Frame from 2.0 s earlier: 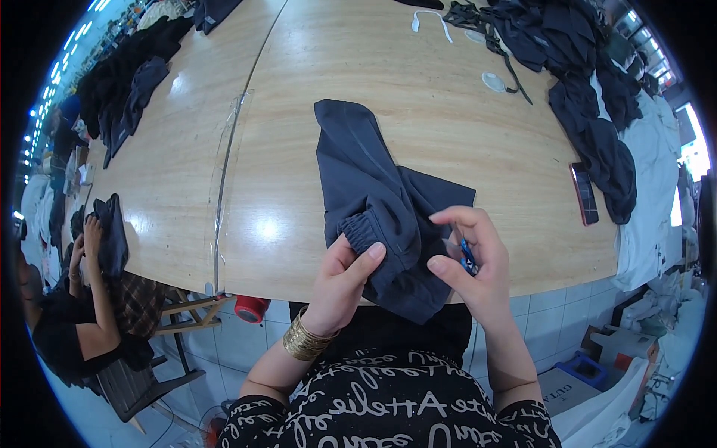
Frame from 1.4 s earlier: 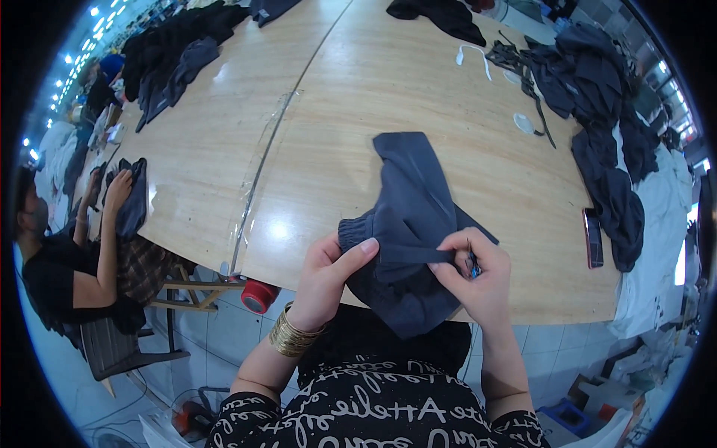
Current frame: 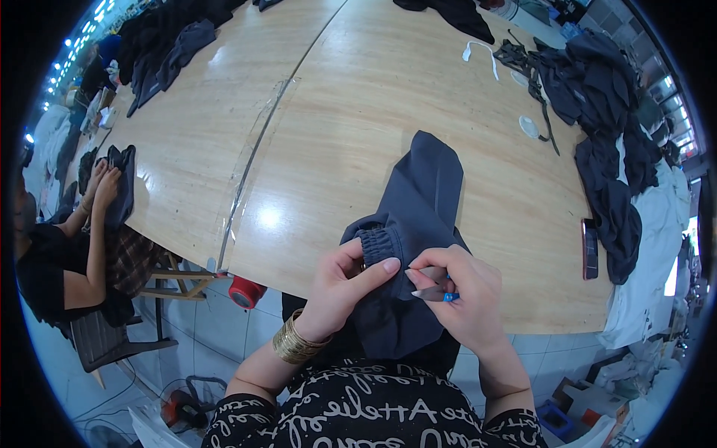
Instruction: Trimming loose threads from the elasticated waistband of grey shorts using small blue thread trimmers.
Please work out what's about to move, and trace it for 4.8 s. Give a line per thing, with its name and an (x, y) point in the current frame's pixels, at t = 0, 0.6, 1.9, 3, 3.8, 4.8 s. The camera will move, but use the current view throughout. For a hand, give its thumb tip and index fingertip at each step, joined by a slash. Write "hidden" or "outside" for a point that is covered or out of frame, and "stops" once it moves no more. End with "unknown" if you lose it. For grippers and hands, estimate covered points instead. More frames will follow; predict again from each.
grey shorts: (410, 241) (418, 243) (418, 242) (375, 263) (413, 182) (400, 180)
small blue thread trimmers: (439, 293) (463, 286) (453, 276) (453, 266) (472, 265) (389, 194)
left hand: (394, 265)/(398, 247) (403, 265)/(410, 249) (406, 268)/(410, 253) (341, 201)/(352, 209) (370, 300)/(370, 278) (307, 185)/(309, 179)
right hand: (414, 274)/(423, 267) (440, 288)/(460, 269) (430, 284)/(449, 270) (441, 264)/(454, 255) (478, 268)/(473, 253) (366, 192)/(379, 198)

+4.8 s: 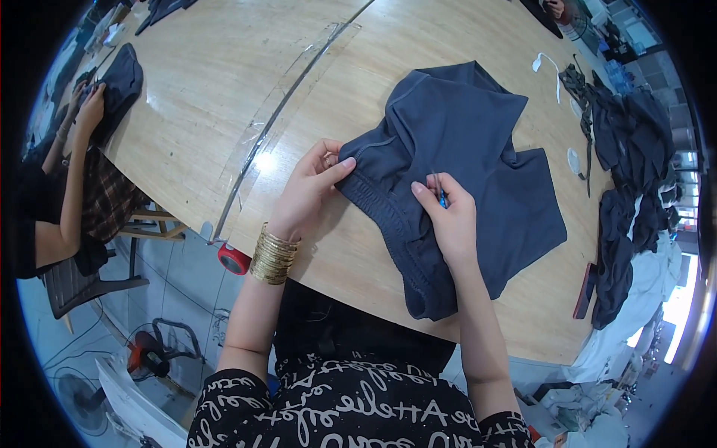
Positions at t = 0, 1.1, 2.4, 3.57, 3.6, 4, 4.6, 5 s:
grey shorts: (459, 185) (471, 198) (504, 222) (504, 225) (504, 224) (497, 227) (447, 199) (460, 210)
small blue thread trimmers: (440, 195) (497, 254) (481, 298) (502, 307) (505, 302) (519, 305) (485, 301) (482, 312)
left hand: (350, 159)/(352, 150) (423, 232)/(430, 201) (457, 273)/(458, 234) (458, 278)/(461, 244) (459, 280)/(463, 248) (431, 239)/(429, 203) (391, 277)/(377, 277) (432, 293)/(432, 285)
right hand: (416, 185)/(426, 194) (468, 229)/(483, 224) (466, 299)/(487, 286) (487, 285)/(497, 276) (486, 281)/(494, 277) (506, 283)/(505, 280) (470, 289)/(480, 280) (456, 304)/(463, 291)

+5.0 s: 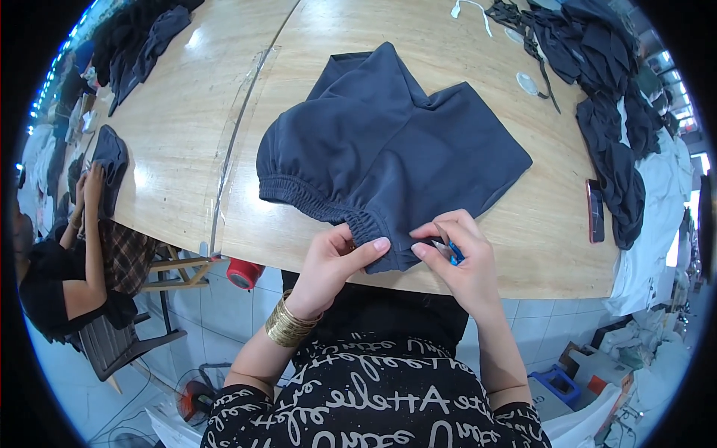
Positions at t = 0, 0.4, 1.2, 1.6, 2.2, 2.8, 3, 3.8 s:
grey shorts: (387, 157) (388, 163) (392, 163) (396, 164) (398, 164) stops
small blue thread trimmers: (451, 250) (455, 263) (462, 262) (461, 264) (457, 281) (473, 270) (472, 266) (481, 269)
left hand: (384, 240)/(388, 235) (383, 243)/(387, 231) (387, 242)/(405, 229) (388, 242)/(409, 228) (401, 246)/(403, 228) (404, 241)/(405, 226) (405, 243)/(406, 227) (409, 233)/(412, 215)
right hand: (419, 248)/(423, 233) (411, 256)/(420, 236) (418, 253)/(429, 239) (417, 254)/(427, 240) (429, 258)/(436, 244) (435, 265)/(445, 251) (440, 248)/(451, 238) (446, 261)/(453, 244)

